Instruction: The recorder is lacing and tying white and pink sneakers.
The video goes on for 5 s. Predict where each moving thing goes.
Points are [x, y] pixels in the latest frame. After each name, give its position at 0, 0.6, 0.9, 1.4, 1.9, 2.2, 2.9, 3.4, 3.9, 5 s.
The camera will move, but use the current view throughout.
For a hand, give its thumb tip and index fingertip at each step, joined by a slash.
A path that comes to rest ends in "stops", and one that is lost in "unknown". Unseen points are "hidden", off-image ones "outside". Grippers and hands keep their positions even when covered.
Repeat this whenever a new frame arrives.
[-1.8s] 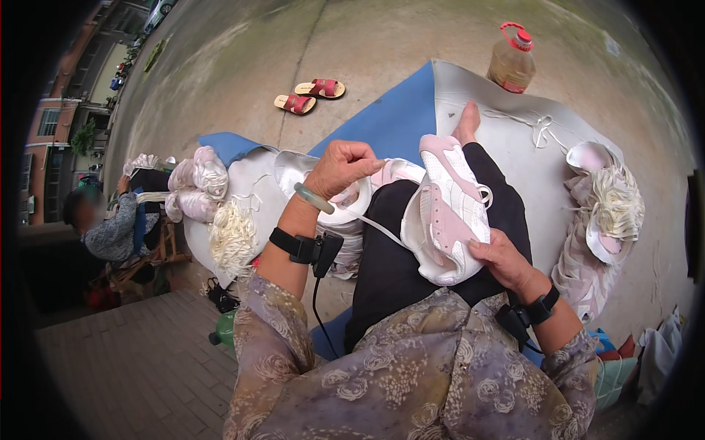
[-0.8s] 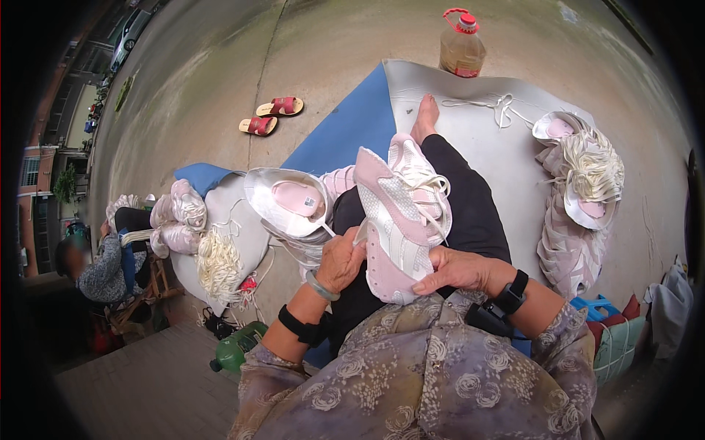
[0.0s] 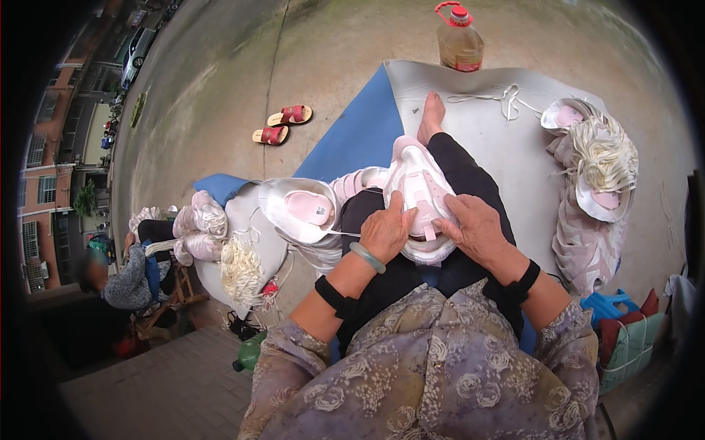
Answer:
white shoelace: hidden hidden hidden hidden hidden hidden [581, 205] [574, 209] [565, 197] [500, 251]
left hand: [413, 211]/[398, 203] [403, 232]/[391, 215] [399, 244]/[397, 224] [395, 246]/[395, 239] [403, 247]/[405, 238] [403, 246]/[405, 236] [406, 250]/[408, 241] [392, 258]/[394, 252] [384, 253]/[385, 245] [387, 282]/[386, 283]
right hand: [441, 222]/[450, 199] [432, 239]/[443, 224] [523, 198]/[521, 199] [589, 189]/[591, 185] [587, 191]/[588, 191] [585, 198]/[587, 192] [591, 202]/[589, 201] [577, 211]/[577, 208] [576, 198]/[580, 193] [590, 232]/[588, 226]

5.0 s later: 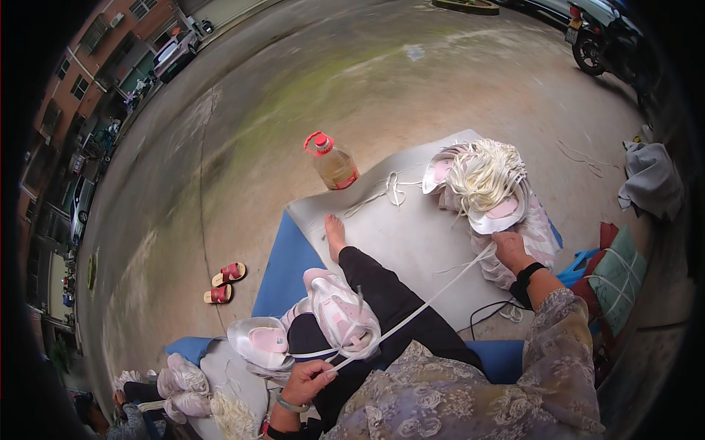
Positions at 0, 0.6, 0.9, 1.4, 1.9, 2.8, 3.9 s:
white shoelace: [416, 311] [357, 325] [364, 306] [355, 321] [347, 313] [337, 304] [339, 299]
left hand: [333, 374]/[335, 376] [347, 342]/[346, 342] [335, 339]/[334, 337] [346, 338]/[343, 337] [336, 331]/[333, 333] [337, 311]/[329, 305] [336, 305]/[328, 298]
right hand: [497, 243]/[494, 241] [372, 313]/[376, 312] [391, 278]/[401, 271] [360, 327]/[368, 307] [363, 298]/[369, 297] [350, 305]/[345, 302] [348, 297]/[349, 294]

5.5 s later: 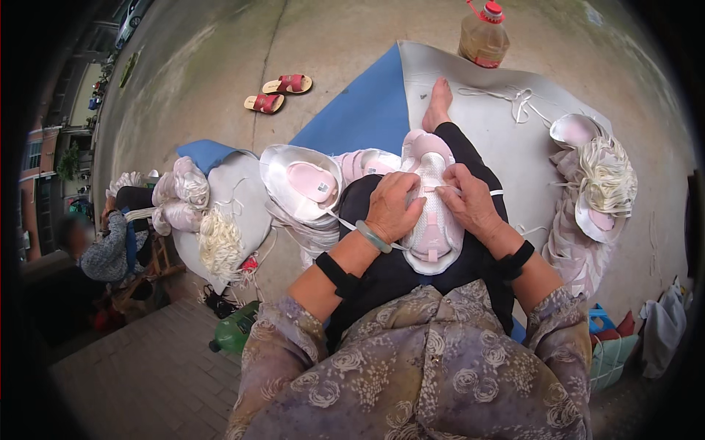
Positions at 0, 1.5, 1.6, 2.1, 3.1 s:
white shoelace: [430, 190] [420, 190] [400, 190] [429, 192] [430, 201]
left hand: [422, 199]/[418, 183] [358, 185]/[356, 189] [273, 197]/[274, 203] [395, 206]/[399, 189] [185, 199]/[187, 191]
right hand: [445, 189]/[449, 186] [465, 200]/[462, 188] [470, 200]/[463, 185] [488, 196]/[485, 188] [675, 243]/[677, 231]

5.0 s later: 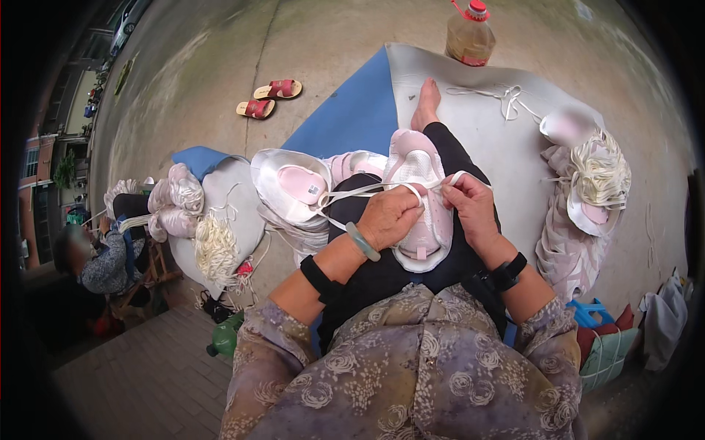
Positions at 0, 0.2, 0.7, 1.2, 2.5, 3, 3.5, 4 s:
white shoelace: [424, 186] [424, 187] [412, 187] [412, 186] [409, 177] [401, 182] [406, 186] [407, 187]
left hand: [419, 211]/[412, 209] [420, 210]/[412, 211] [383, 184]/[392, 188] [397, 187]/[393, 186] [401, 180]/[388, 166] [400, 212]/[395, 184] [389, 207]/[393, 189] [391, 201]/[397, 184]
right hand: [445, 185]/[444, 186] [441, 188]/[440, 189] [435, 190]/[438, 188] [432, 201]/[435, 197] [424, 199]/[414, 183] [421, 206]/[407, 191] [404, 203]/[410, 200] [404, 197]/[411, 192]

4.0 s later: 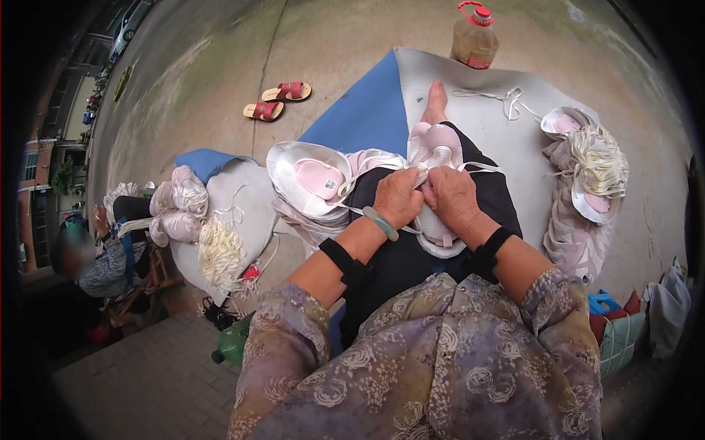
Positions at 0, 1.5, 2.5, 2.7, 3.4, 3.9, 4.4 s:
white shoelace: [427, 176] [437, 176] [439, 176] [440, 176] [437, 176] [447, 175] [451, 173]
left hand: [413, 190]/[418, 174] [416, 191]/[408, 179] [420, 157]/[420, 146] [401, 140]/[402, 129] [416, 157]/[417, 161] [446, 182]/[426, 140] [448, 185]/[428, 143]
right hand: [425, 186]/[432, 181] [537, 261]/[543, 254] [467, 219]/[478, 221] [480, 234]/[486, 235] [536, 286]/[539, 273] [448, 209]/[464, 160] [466, 198]/[468, 171]

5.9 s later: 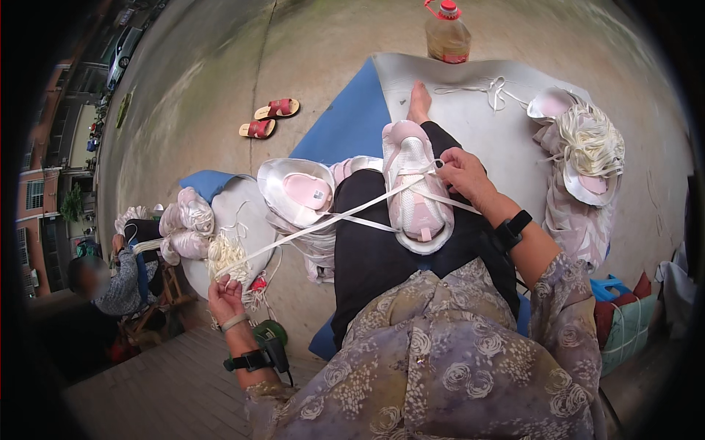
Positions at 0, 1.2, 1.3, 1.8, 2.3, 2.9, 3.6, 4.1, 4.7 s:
white and pink sneaker upper: [416, 188] [416, 189] [416, 189] [407, 198] [407, 198] [407, 198] [407, 198] [407, 198] [387, 176]
white shoelace: [413, 180] [412, 184] [411, 185] [382, 214] [405, 205] [414, 178] [447, 201] [467, 252] [450, 231]
left hand: [211, 280]/[221, 283] [185, 306]/[192, 313] [184, 292]/[189, 293] [182, 209]/[180, 182] [349, 189]/[354, 180] [415, 188]/[402, 182] [452, 209]/[463, 185] [453, 261]/[441, 268] [446, 240]/[442, 263]
right hand: [438, 172]/[440, 163] [434, 171]/[430, 171] [444, 190]/[442, 182] [673, 239]/[663, 212] [655, 183]/[631, 103] [423, 186]/[411, 202] [487, 154]/[481, 174] [560, 140]/[559, 152] [411, 152]/[425, 150]

